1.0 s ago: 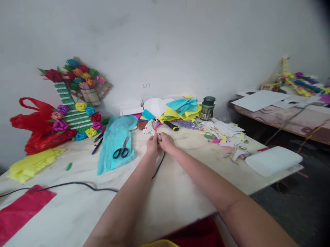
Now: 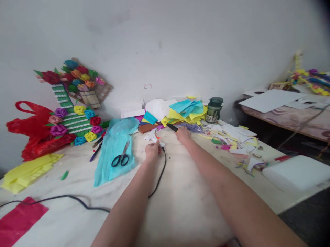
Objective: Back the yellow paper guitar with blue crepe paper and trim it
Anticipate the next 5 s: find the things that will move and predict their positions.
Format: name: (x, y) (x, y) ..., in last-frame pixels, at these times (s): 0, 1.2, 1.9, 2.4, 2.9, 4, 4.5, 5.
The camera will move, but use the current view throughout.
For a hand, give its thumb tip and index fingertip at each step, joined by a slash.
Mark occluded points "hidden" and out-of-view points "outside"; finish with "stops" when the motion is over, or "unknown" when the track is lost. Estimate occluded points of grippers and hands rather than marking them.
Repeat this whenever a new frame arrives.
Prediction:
white hot glue gun: (154, 138) hidden (162, 140) (167, 140) stops
black and yellow utility knife: (174, 128) (183, 129) stops
black-handled scissors: (122, 156) (122, 156) (122, 156) (122, 156) (122, 156) hidden hidden (135, 146)
right hand: (176, 132)/(179, 130) (173, 134)/(173, 135) (169, 142)/(168, 138) (171, 141)/(170, 136) (139, 152)/(136, 151) unknown

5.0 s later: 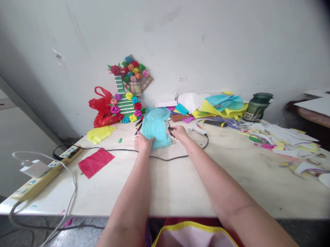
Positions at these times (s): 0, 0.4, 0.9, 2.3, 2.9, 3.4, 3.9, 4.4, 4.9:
black-handled scissors: (170, 128) (175, 130) (176, 130) (179, 134) (179, 134) (179, 134) (179, 134) (175, 132) (175, 132)
left hand: (155, 138)/(139, 133) (163, 139)/(157, 128) (172, 148)/(168, 136) (164, 145)/(163, 134) (164, 142)/(159, 133) (164, 141)/(154, 131) (163, 140)/(155, 130) (163, 139)/(157, 130) (166, 139)/(162, 133)
right hand: (169, 131)/(170, 129) (175, 134)/(177, 133) (175, 134)/(177, 134) (169, 139)/(163, 134) (168, 139)/(164, 133) (166, 138)/(163, 132) (163, 137)/(162, 133) (177, 134)/(177, 133) (178, 135)/(177, 135)

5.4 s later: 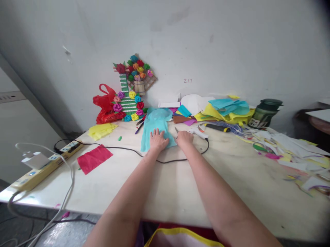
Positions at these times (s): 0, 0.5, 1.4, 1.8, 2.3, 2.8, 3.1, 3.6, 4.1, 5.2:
black-handled scissors: (177, 133) (180, 131) (184, 134) stops
left hand: (168, 138)/(164, 132) (169, 138)/(162, 131) (165, 139)/(160, 131) (166, 139)/(162, 130) (164, 133)/(158, 126) (168, 133)/(163, 127) (167, 134)/(164, 128) (164, 131)/(164, 127) (164, 131)/(164, 128) (156, 126)/(157, 126)
right hand: (177, 138)/(179, 137) (180, 137)/(180, 135) (166, 136)/(165, 135) (170, 139)/(166, 133) (168, 135)/(166, 127) (169, 135)/(168, 126) (170, 135)/(168, 126) (168, 131)/(168, 130) (171, 132)/(169, 129) (172, 125)/(170, 128)

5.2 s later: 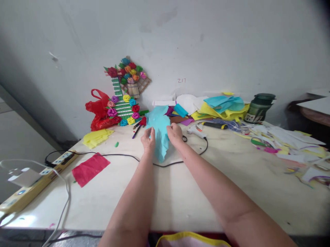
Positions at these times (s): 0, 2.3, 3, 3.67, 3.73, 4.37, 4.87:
yellow paper guitar with blue crepe backing: (159, 129) hidden (163, 122) (163, 127) (164, 126) (151, 119) (136, 118)

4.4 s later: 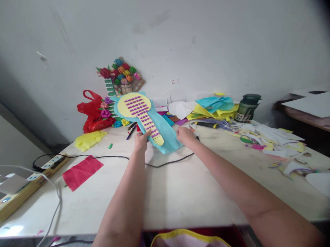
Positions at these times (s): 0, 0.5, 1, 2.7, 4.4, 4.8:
black-handled scissors: hidden (173, 138) (177, 133) (180, 127) (160, 135) (157, 136)
yellow paper guitar with blue crepe backing: (144, 119) (129, 119) (125, 119) (145, 132) stops
left hand: (152, 130)/(150, 129) (140, 128)/(138, 128) (139, 128)/(136, 128) (162, 137)/(158, 134) (126, 135)/(124, 138) unknown
right hand: (179, 132)/(178, 133) (175, 138)/(175, 136) (179, 136)/(178, 134) (180, 131)/(183, 124) (160, 142)/(162, 134) (160, 140)/(160, 135)

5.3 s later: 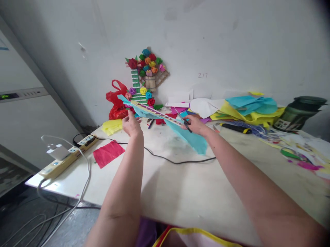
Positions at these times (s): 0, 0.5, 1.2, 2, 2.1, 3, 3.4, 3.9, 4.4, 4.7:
black-handled scissors: (186, 122) (182, 129) (187, 124) (184, 121) (186, 123) (200, 124) (220, 123) (234, 134) (233, 137) (241, 141)
yellow paper guitar with blue crepe backing: (160, 117) (156, 131) (168, 121) (165, 119) (164, 121) (161, 130) stops
left hand: (130, 112)/(132, 116) (113, 132)/(118, 132) (128, 132)/(130, 130) (127, 133)/(125, 132) (129, 130)/(124, 129) (183, 143)/(185, 135) (183, 143)/(186, 136) (166, 133)/(170, 124) (176, 137)/(181, 132) (173, 134)/(177, 129)
right hand: (181, 128)/(182, 120) (181, 138)/(180, 131) (183, 129)/(185, 125) (182, 127)/(184, 121) (182, 128)/(184, 122) (196, 129)/(199, 125) (215, 129)/(217, 128) (229, 136)/(236, 136) (231, 140)/(235, 136) (202, 136)/(203, 134)

